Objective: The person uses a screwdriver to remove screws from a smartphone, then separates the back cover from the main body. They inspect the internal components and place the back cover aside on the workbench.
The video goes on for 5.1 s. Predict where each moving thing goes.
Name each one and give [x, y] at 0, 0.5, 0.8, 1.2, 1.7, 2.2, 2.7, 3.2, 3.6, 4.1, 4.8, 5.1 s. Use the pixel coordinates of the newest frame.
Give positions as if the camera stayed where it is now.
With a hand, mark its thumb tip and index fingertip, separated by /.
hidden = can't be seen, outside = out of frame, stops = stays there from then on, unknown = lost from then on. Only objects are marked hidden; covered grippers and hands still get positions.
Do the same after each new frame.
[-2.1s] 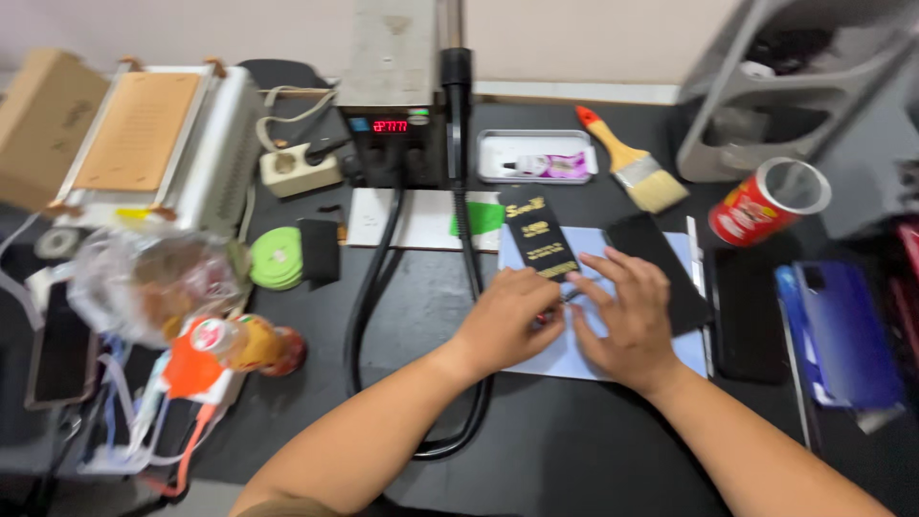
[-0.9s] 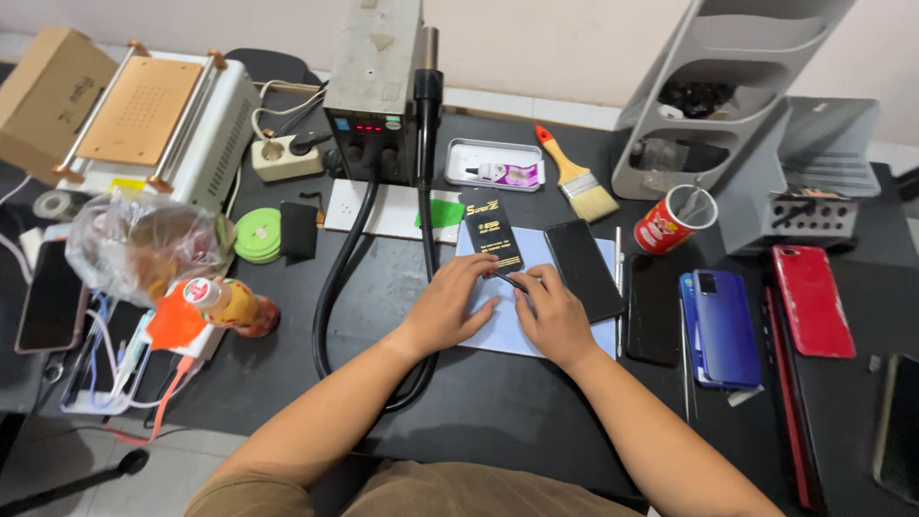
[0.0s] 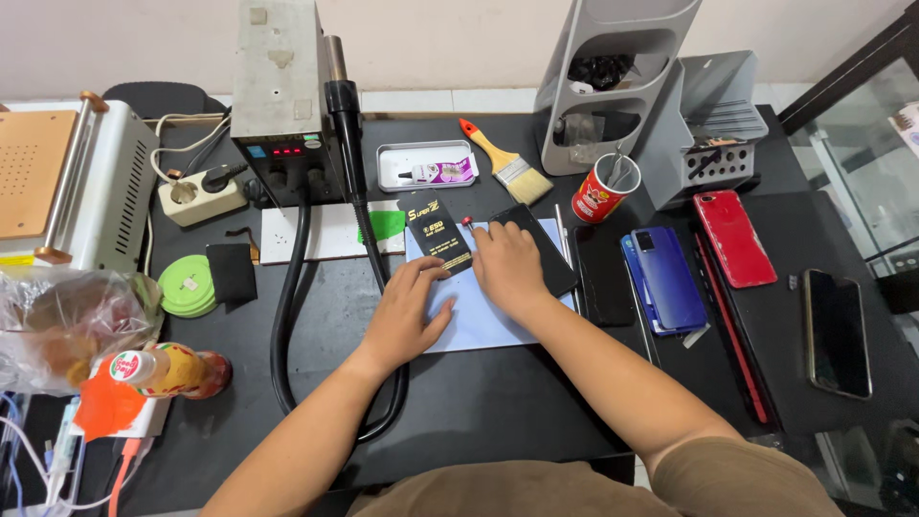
right hand: [474, 254]/[477, 237] [511, 290]/[519, 272] [500, 295]/[507, 276] [481, 314]/[482, 284] [480, 317]/[473, 290] [477, 314]/[465, 286] [479, 313]/[469, 281] [477, 313]/[475, 287] [477, 311]/[473, 287] [477, 312]/[476, 284] [477, 313]/[477, 280] [477, 313]/[480, 278]

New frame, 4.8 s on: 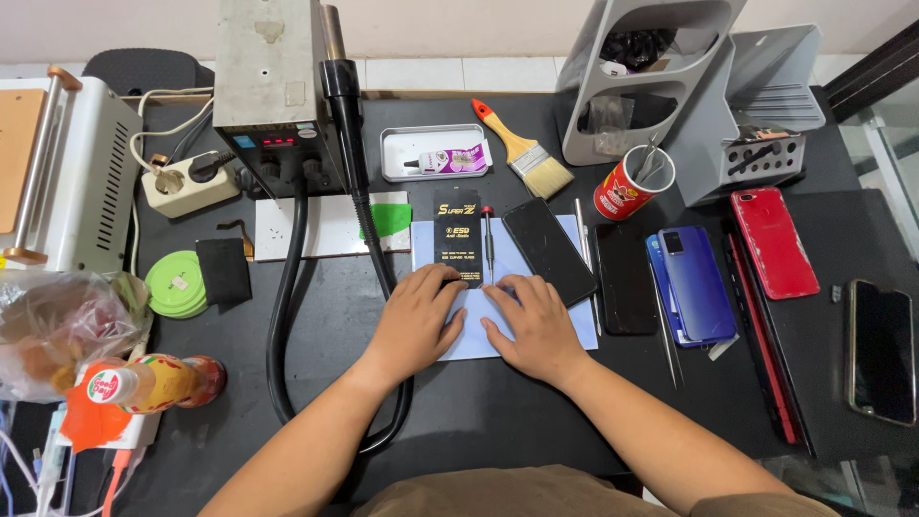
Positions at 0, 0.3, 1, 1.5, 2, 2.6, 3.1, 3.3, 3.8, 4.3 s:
left hand: [462, 312]/[462, 285] [461, 312]/[461, 285] [462, 313]/[462, 284] [463, 314]/[462, 282] [464, 312]/[463, 284] [463, 316]/[463, 289] [450, 310]/[458, 291] [447, 309]/[461, 297] [487, 392]/[480, 301] [400, 307]/[475, 285]
right hand: [485, 324]/[487, 287] [485, 324]/[490, 285] [486, 324]/[491, 285] [487, 323]/[491, 287] [487, 328]/[488, 300] [487, 328]/[487, 306] [488, 334]/[489, 316] [488, 332]/[489, 313] [482, 340]/[492, 311] [480, 358]/[470, 338]

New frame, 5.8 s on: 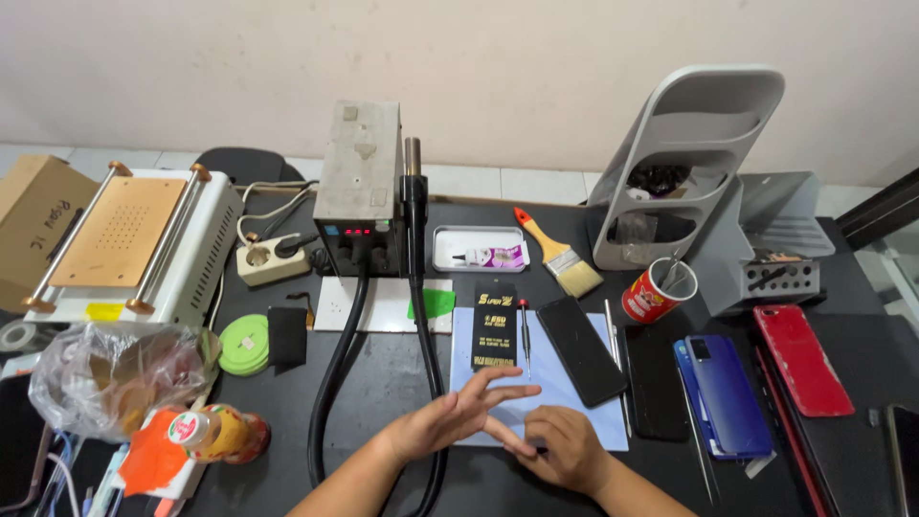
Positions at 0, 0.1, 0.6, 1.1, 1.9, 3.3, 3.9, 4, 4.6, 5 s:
left hand: [449, 391]/[523, 369] [450, 393]/[523, 370] [459, 401]/[525, 375] [461, 414]/[520, 374] [467, 417]/[522, 375] [466, 422]/[519, 377] [465, 421]/[520, 378] [467, 419]/[522, 377] [491, 424]/[526, 382] [527, 462]/[537, 401]
right hand: [513, 449]/[530, 438] [512, 449]/[536, 446] [512, 453]/[537, 452] [514, 457]/[532, 452] [511, 452]/[537, 453] [511, 449]/[533, 450] [510, 448]/[533, 449] [509, 450]/[533, 451] [516, 444]/[512, 435] [522, 451]/[520, 436]

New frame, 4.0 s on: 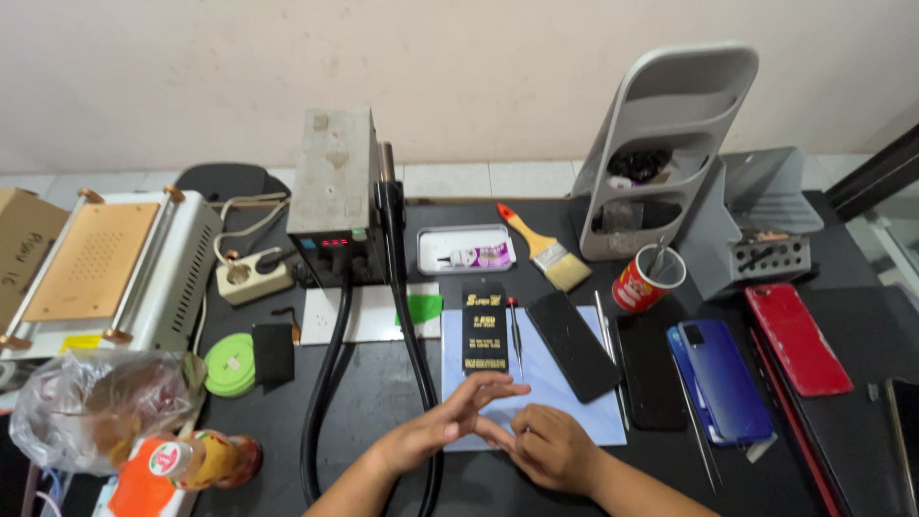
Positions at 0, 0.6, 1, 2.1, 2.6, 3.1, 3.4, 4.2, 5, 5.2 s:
left hand: [452, 428]/[510, 377] [477, 431]/[514, 383] [519, 463]/[527, 400] [511, 441]/[524, 390] [505, 442]/[522, 388] [505, 446]/[523, 387] [500, 448]/[519, 387] [474, 432]/[510, 380] [467, 440]/[510, 386] [469, 440]/[509, 387]
right hand: [503, 451]/[526, 451] [509, 445]/[504, 436] [516, 452]/[512, 436] [512, 440]/[521, 435] [510, 440]/[520, 435] [508, 440]/[514, 431] [509, 436]/[516, 419] [510, 429]/[515, 417] [510, 438]/[515, 422] [506, 433]/[507, 417]

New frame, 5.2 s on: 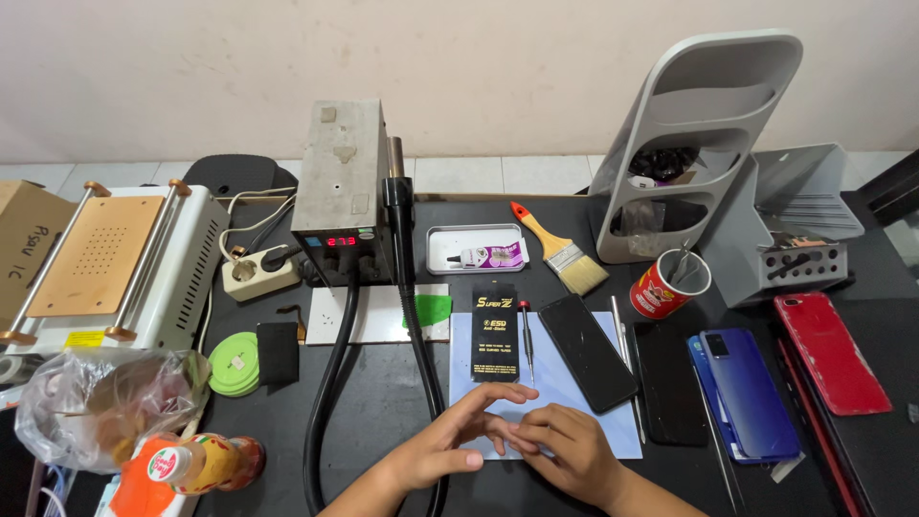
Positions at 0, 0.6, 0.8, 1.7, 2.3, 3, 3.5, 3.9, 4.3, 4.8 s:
black smartphone: [589, 353] [589, 353] [589, 353] [589, 353] [589, 353] [589, 353] [589, 353] [589, 353] [589, 353] [575, 339]
left hand: [480, 457]/[522, 399] [470, 447]/[516, 389] [474, 446]/[515, 388] [477, 446]/[522, 390] [482, 447]/[523, 394] [491, 462]/[531, 403] [495, 466]/[531, 404] [506, 423]/[510, 386] [499, 406]/[502, 381] [496, 400]/[498, 375]
right hand: [517, 445]/[519, 429] [521, 438]/[525, 422] [524, 443]/[531, 429] [522, 439]/[531, 426] [522, 437]/[535, 427] [521, 449]/[533, 436] [522, 450]/[535, 439] [518, 437]/[533, 432] [564, 382]/[589, 347] [574, 377]/[586, 332]

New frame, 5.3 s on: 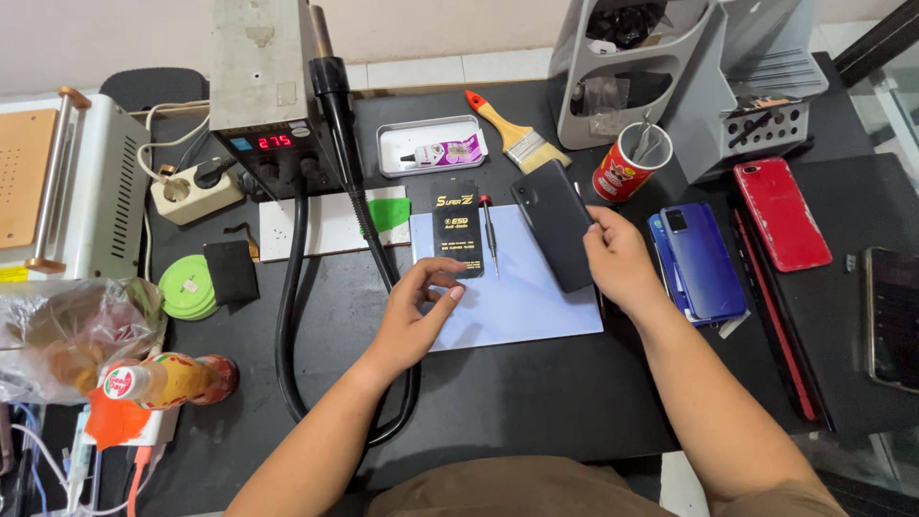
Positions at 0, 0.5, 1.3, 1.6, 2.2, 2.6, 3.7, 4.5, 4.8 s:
black smartphone: [557, 225] [569, 193] [537, 221] stops
dark navy smartphone: [633, 247] [633, 247] [633, 247] [633, 247] [633, 247] [634, 240] [639, 230] [459, 297] [430, 218]
left hand: [459, 294]/[459, 269] [460, 293]/[460, 268] [463, 295]/[463, 269] [467, 296]/[467, 271] [524, 262]/[517, 240] [554, 280]/[556, 253] [554, 274]/[550, 242] [436, 297]/[496, 280] [407, 263]/[426, 212]
right hand: [584, 225]/[571, 211] [563, 221]/[568, 195] [524, 248]/[545, 213] [526, 242]/[545, 210] [585, 251]/[607, 220] [601, 289]/[615, 247] [648, 244]/[649, 223] [504, 273]/[504, 239] [482, 260]/[515, 239]

